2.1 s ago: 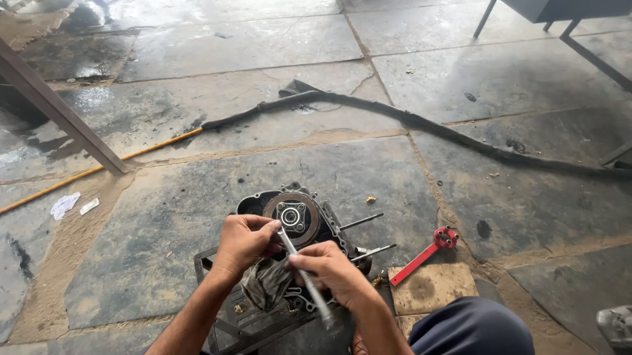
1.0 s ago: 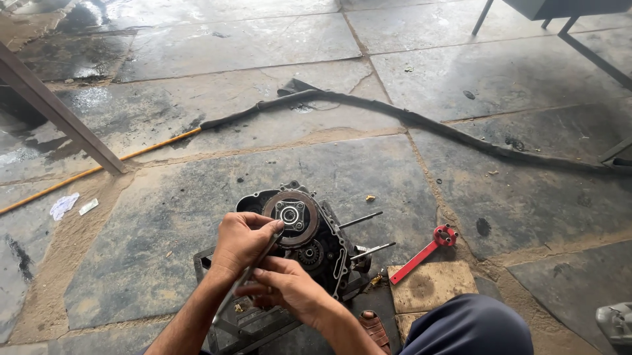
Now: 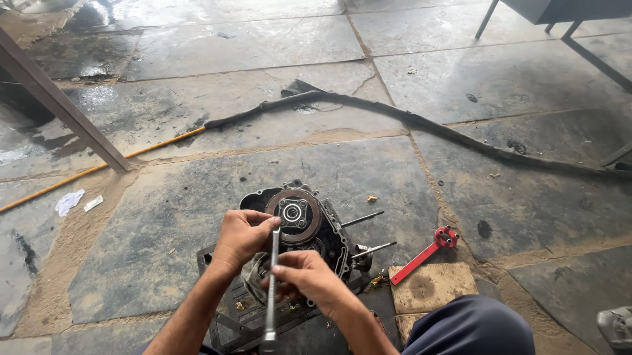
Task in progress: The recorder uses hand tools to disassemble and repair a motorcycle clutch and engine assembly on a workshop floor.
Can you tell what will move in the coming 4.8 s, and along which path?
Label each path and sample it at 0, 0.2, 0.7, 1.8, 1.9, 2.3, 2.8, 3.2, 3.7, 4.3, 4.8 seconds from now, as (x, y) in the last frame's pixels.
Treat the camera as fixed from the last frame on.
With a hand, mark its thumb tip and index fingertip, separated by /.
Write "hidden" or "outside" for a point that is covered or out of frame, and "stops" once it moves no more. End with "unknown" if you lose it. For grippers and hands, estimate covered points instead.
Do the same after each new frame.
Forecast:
silver ring spanner: (273, 282) (247, 272) (253, 263) (318, 263) (308, 269) (321, 256) (253, 274) (308, 263) (255, 271) (296, 268) (272, 278)
right hand: (274, 264)/(266, 268) (256, 268)/(242, 271) (262, 259)/(250, 244) (302, 245)/(294, 249) (297, 247)/(288, 251) (306, 242)/(301, 247) (266, 263)/(255, 257) (297, 247)/(291, 256) (265, 265)/(255, 261) (291, 256)/(283, 256) (273, 255)/(266, 248)

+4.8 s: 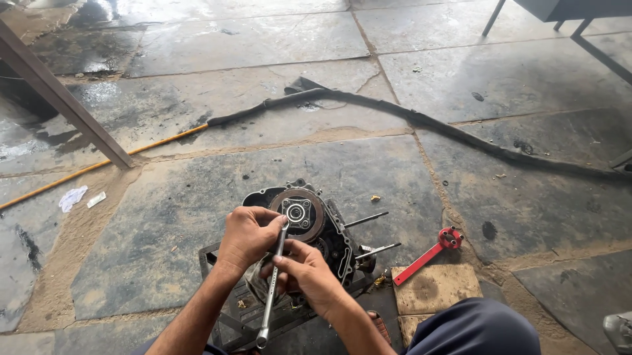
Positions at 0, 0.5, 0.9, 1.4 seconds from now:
silver ring spanner: (274, 279) (302, 275) (253, 272) (290, 278)
right hand: (276, 255)/(268, 248) (292, 250)/(284, 251) (273, 251)/(261, 248) (288, 253)/(280, 254)

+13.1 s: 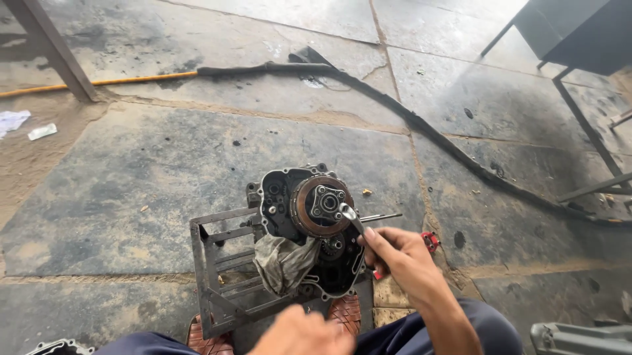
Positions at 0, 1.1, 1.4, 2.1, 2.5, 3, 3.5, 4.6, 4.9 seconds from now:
silver ring spanner: (367, 240) (392, 229) (393, 240) (364, 245) (397, 211) (395, 198) (308, 263) (308, 261) (357, 239)
right hand: (370, 233)/(360, 244) (386, 213)/(383, 214) (378, 204)/(367, 211) (354, 216)/(346, 230) (372, 206)/(376, 215) (372, 198)/(373, 201) (314, 240)/(305, 249) (313, 236)/(299, 243) (337, 227)/(331, 241)

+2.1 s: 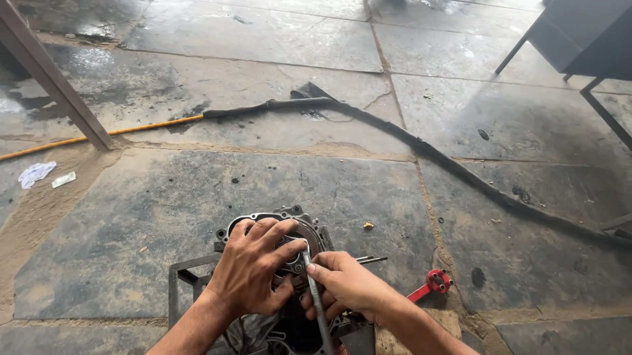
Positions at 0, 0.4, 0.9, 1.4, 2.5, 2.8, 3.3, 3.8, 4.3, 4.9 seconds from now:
silver ring spanner: (317, 299) (356, 259) (353, 244) (258, 318) (257, 315) (315, 290) (297, 305) (263, 313) stops
left hand: (284, 279)/(300, 241) (301, 277)/(302, 241) (291, 279)/(296, 237) (269, 257)/(267, 257) (276, 260)/(263, 262) (268, 266)/(264, 265) (270, 262)/(264, 263) stops
right hand: (310, 264)/(304, 279) (328, 254)/(336, 262) (330, 244)/(334, 246) (269, 291)/(262, 299) (268, 286)/(254, 293) (294, 276)/(290, 291) (286, 282)/(277, 291) (266, 290)/(254, 295) (269, 293)/(259, 298) (268, 299)/(257, 301)

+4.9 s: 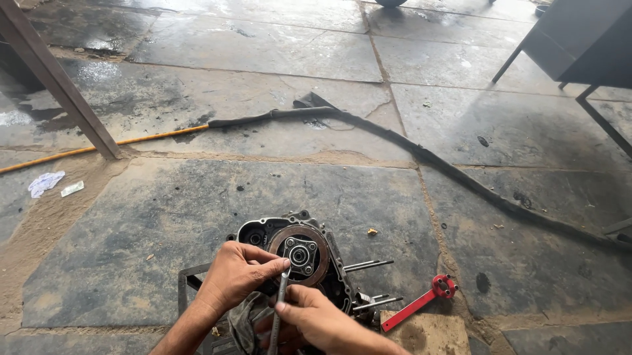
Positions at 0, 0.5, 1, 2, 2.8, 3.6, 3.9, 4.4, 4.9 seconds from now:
silver ring spanner: (278, 317) (283, 319) (310, 311) (284, 320) (294, 318) (339, 279) (291, 319) (326, 296) (337, 284)
right hand: (282, 300)/(271, 303) (284, 295)/(273, 310) (296, 284)/(291, 302) (288, 288)/(275, 309) (291, 292)/(284, 304) (313, 279)/(316, 288) (289, 292)/(285, 307) (306, 281)/(311, 294) (308, 275)/(319, 281)

